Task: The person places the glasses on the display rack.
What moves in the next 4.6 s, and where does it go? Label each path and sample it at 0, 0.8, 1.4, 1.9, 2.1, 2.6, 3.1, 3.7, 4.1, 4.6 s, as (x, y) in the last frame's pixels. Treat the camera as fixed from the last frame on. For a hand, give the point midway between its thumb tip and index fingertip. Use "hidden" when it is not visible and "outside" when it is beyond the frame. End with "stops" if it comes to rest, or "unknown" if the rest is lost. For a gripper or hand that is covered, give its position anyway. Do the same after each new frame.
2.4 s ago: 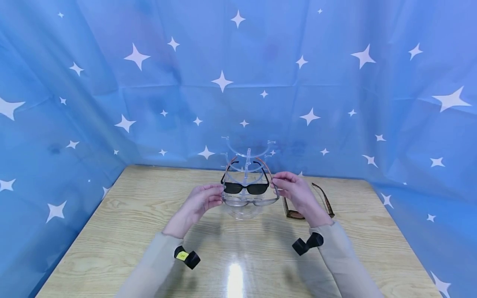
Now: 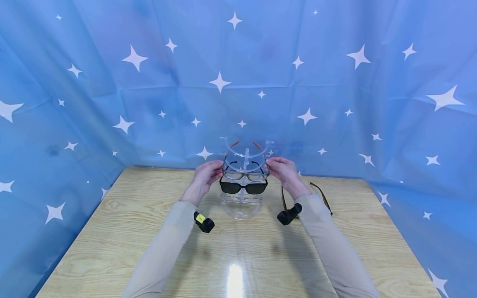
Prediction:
left hand: (229, 163) (225, 175) (230, 187) (238, 196) (242, 201) (253, 208) (273, 213) (287, 212) (291, 210) (292, 208)
right hand: (273, 160) (276, 174) (278, 186) (281, 194) (284, 197) (289, 205) (299, 209) (314, 210) (328, 208) (342, 208)

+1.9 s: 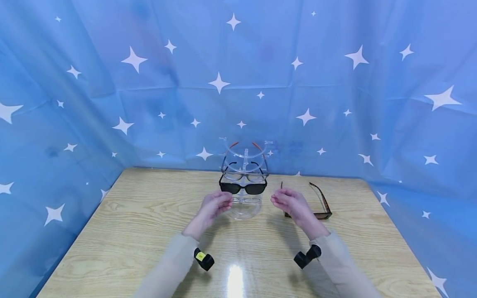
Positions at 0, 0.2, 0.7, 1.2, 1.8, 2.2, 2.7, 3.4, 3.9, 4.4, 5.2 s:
brown tortoiseshell sunglasses: (318, 215) (318, 215) (318, 215) (318, 215) (318, 215) (318, 215) (318, 215) (314, 206) (312, 209) (312, 214) (323, 217)
left hand: (238, 197) (241, 201) (253, 208) (272, 213) (287, 212) (291, 210) (291, 208) (292, 208) (289, 209) (289, 209) (291, 212)
right hand: (281, 194) (283, 197) (288, 205) (298, 209) (313, 210) (327, 207) (341, 208) (337, 210) (335, 213) (336, 218) (346, 226)

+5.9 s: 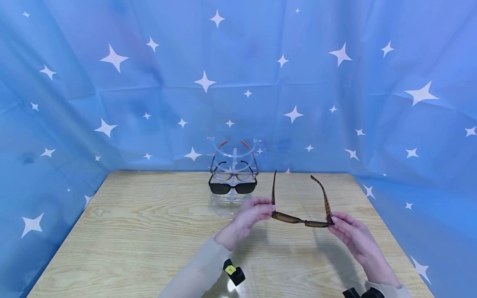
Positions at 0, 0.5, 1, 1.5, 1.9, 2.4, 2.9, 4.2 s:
brown tortoiseshell sunglasses: (303, 221) (303, 216) (291, 208) (273, 195) (257, 182) (244, 165) (236, 157) (235, 159)
left hand: (280, 205) (277, 199) (264, 191) (246, 179) (230, 168) (219, 154) (214, 147) (213, 149)
right hand: (339, 219) (340, 213) (329, 202) (310, 188) (293, 174) (280, 157) (270, 150) (268, 152)

